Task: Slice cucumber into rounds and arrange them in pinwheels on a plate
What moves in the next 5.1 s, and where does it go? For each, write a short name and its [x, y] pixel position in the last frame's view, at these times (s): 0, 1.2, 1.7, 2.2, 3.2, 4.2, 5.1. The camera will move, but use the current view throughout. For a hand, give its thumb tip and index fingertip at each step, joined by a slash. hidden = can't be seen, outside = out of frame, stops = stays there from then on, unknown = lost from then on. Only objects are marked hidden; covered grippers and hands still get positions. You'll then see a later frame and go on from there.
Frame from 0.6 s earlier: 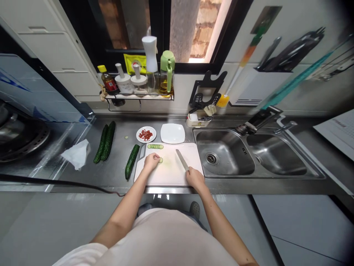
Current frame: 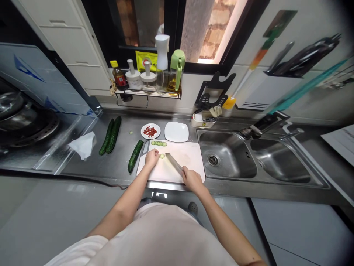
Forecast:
kitchen knife: [175, 165] [172, 164] [171, 163] [170, 162] [170, 160] [184, 159] [183, 160]
round cucumber slice: [162, 156] [162, 156] [162, 156] [162, 156] [162, 156] [162, 155] [153, 148]
left hand: [159, 155]/[158, 153] [158, 155]/[158, 153] [158, 154]/[158, 153] [158, 154]/[158, 153] [159, 154]/[158, 153] [161, 155]/[159, 153] [153, 148]/[152, 147]
right hand: [182, 171]/[183, 172] [179, 171]/[179, 170] [178, 169]/[177, 168] [178, 169]/[176, 167] [180, 166]/[177, 165] [188, 168]/[188, 168] [188, 167]/[187, 168]

